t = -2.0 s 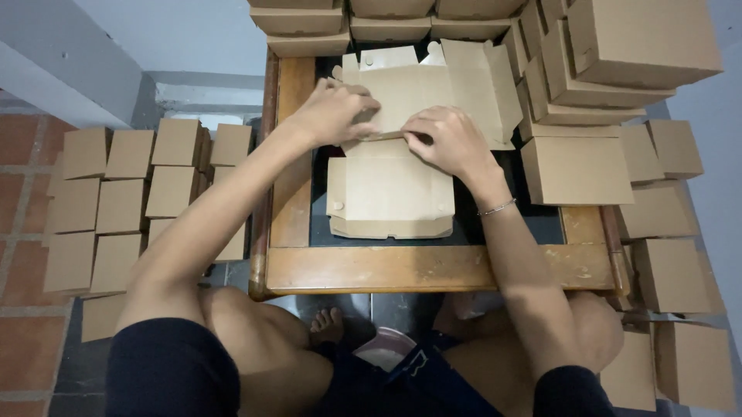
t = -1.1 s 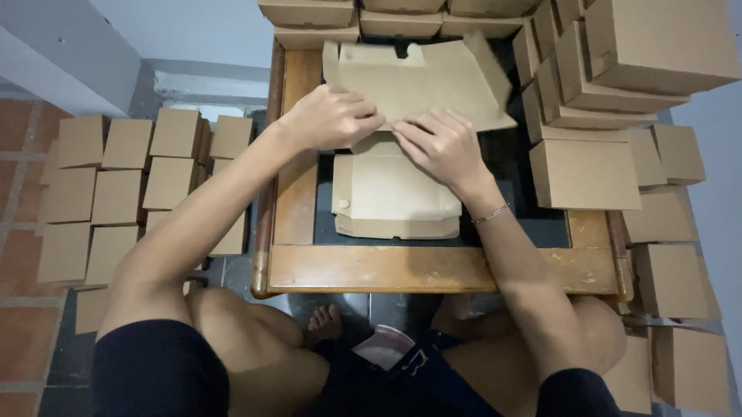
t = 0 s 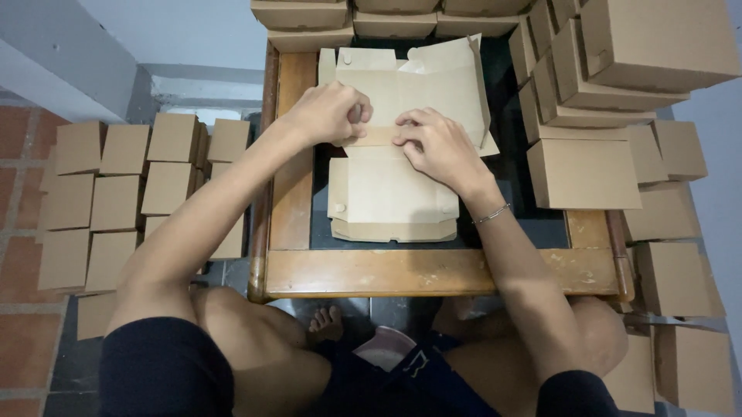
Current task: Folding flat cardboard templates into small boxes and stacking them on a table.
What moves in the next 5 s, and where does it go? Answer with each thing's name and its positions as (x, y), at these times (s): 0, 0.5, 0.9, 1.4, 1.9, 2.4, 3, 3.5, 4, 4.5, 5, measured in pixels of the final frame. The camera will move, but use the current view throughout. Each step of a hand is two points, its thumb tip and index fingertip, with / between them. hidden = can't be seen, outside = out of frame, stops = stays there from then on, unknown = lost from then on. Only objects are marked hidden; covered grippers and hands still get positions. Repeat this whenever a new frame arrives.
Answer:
flat brown cardboard box template: (405, 96) (401, 97) (401, 96) (402, 96) (403, 97) (403, 99) (400, 100) (399, 100) (379, 100) (374, 101) (372, 101)
left hand: (360, 136)/(362, 125) (359, 137)/(359, 125) (357, 139)/(357, 126) (344, 145)/(345, 119) (352, 147)/(333, 115) (389, 146)/(365, 110) (392, 146)/(366, 105) (381, 152)/(373, 122) (353, 151)/(363, 145) (381, 160)/(372, 146) (372, 143)/(348, 115)
right hand: (409, 143)/(400, 147) (378, 156)/(369, 149) (364, 171)/(356, 151) (400, 162)/(401, 146) (407, 163)/(406, 142) (408, 166)/(410, 136) (403, 165)/(408, 134) (401, 164)/(404, 133) (387, 166)/(391, 140) (393, 150)/(395, 145) (398, 148)/(386, 145)

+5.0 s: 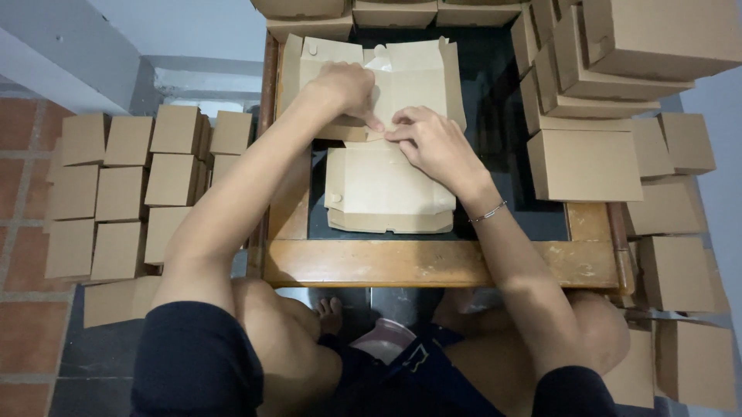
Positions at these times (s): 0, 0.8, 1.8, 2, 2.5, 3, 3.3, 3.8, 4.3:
flat brown cardboard box template: (377, 91) (372, 92) (357, 93) (350, 93) (348, 93) (349, 94) (347, 92) (344, 91) (352, 95)
left hand: (376, 134)/(352, 106) (376, 134)/(356, 110) (359, 138)/(363, 135) (351, 136)/(348, 130) (374, 146)/(367, 129) (380, 167)/(367, 138) (385, 141)/(371, 131) (373, 136)/(366, 119) (378, 130)/(365, 113)
right hand: (402, 138)/(390, 135) (393, 145)/(373, 137) (420, 124)/(410, 121) (396, 147)/(404, 129) (400, 172)/(401, 132) (402, 154)/(405, 139) (408, 128)/(411, 131) (413, 136)/(405, 109) (374, 161)/(375, 148)

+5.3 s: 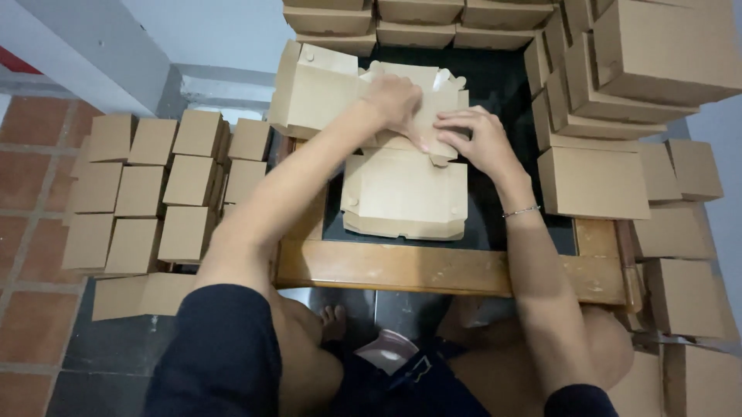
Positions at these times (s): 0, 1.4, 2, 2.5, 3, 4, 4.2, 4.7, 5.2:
flat brown cardboard box template: (366, 101) (378, 103) (370, 106) (370, 104) (362, 117) (351, 109) stops
left hand: (420, 152)/(401, 114) (394, 152)/(372, 119) (427, 134)/(422, 114) (426, 145)/(421, 124) (415, 153)/(419, 140) (410, 142)/(405, 142) (412, 143)/(405, 143) (419, 149)/(397, 142) (415, 149)/(400, 142)
right hand: (439, 141)/(437, 123) (453, 128)/(449, 117) (440, 123)/(448, 133) (440, 131)/(437, 130) (434, 151)/(436, 140) (427, 153)/(428, 139) (428, 149)/(428, 137) (424, 161)/(428, 125) (416, 156)/(428, 121)

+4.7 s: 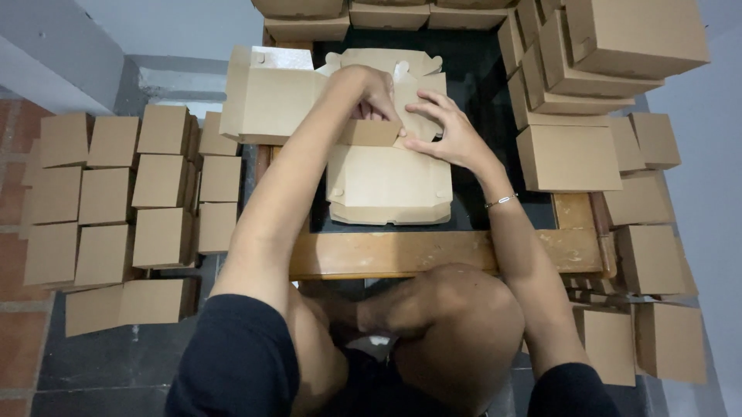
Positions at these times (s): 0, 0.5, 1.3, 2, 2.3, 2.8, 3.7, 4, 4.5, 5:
flat brown cardboard box template: (326, 98) (327, 97) (328, 99) (326, 99) (326, 97) (326, 93) (387, 74) (448, 50) (491, 122) (433, 120)
left hand: (400, 135)/(377, 128) (396, 135)/(380, 128) (401, 135)/(385, 132) (401, 136)/(384, 133) (400, 135)/(385, 129) (412, 104)/(382, 123) outside (480, 73)/(500, 37) (474, 183)/(476, 145) (353, 196)/(369, 142)
right hand: (407, 146)/(408, 109) (398, 142)/(408, 105) (409, 149)/(416, 103) (422, 157)/(418, 105) (423, 154)/(418, 105) (428, 115)/(436, 88) (456, 117)/(454, 91) (464, 171)/(511, 55) (475, 61)/(481, 69) (426, 85)/(416, 61)

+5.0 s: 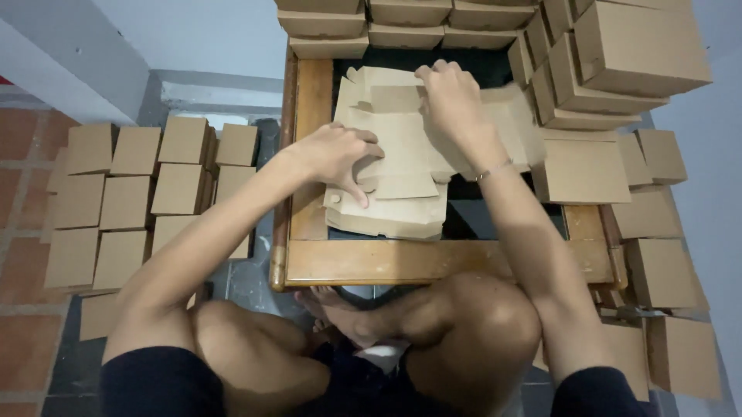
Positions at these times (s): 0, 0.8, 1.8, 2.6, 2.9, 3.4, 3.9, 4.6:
flat brown cardboard box template: (438, 133) (433, 131) (430, 133) (432, 129) (426, 126) (429, 121) (419, 84) (419, 121)
left hand: (358, 206)/(375, 153) (363, 159)/(364, 143) (349, 156)/(358, 134) (360, 167)/(349, 154) (355, 150)/(344, 146) (361, 152)/(348, 127) (360, 161)/(336, 98) (364, 157)/(364, 150)
right hand: (432, 100)/(422, 76) (377, 173)/(374, 168) (353, 182)/(345, 173) (379, 202)/(381, 151) (383, 191)/(384, 145) (407, 142)/(401, 141) (400, 134)/(395, 123) (389, 153)/(391, 156)

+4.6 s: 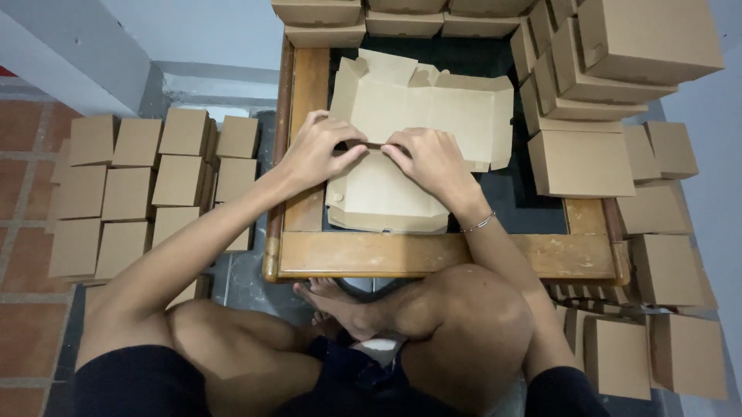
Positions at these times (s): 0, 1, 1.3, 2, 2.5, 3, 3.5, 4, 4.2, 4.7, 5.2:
flat brown cardboard box template: (420, 115) (414, 117) (414, 118) (412, 122) (398, 116) (385, 108) (386, 112) (387, 111) (385, 112) (388, 114) (366, 112)
left hand: (364, 152)/(364, 145) (352, 136)/(355, 132) (352, 144)/(354, 131) (352, 145)/(352, 133) (360, 146)/(353, 139) (373, 133)/(364, 145) (368, 139)/(365, 140) (371, 146)/(364, 137) (370, 146)/(363, 137) (383, 157)/(369, 140) (369, 157)/(364, 150)
right hand: (388, 147)/(391, 151) (394, 157)/(390, 149) (373, 171)/(373, 160) (396, 187)/(399, 161) (398, 161)/(404, 151) (393, 150)/(395, 139) (400, 160)/(386, 162) (415, 157)/(389, 164) (400, 161)/(377, 162) (408, 157)/(409, 167) (415, 132)/(411, 133)

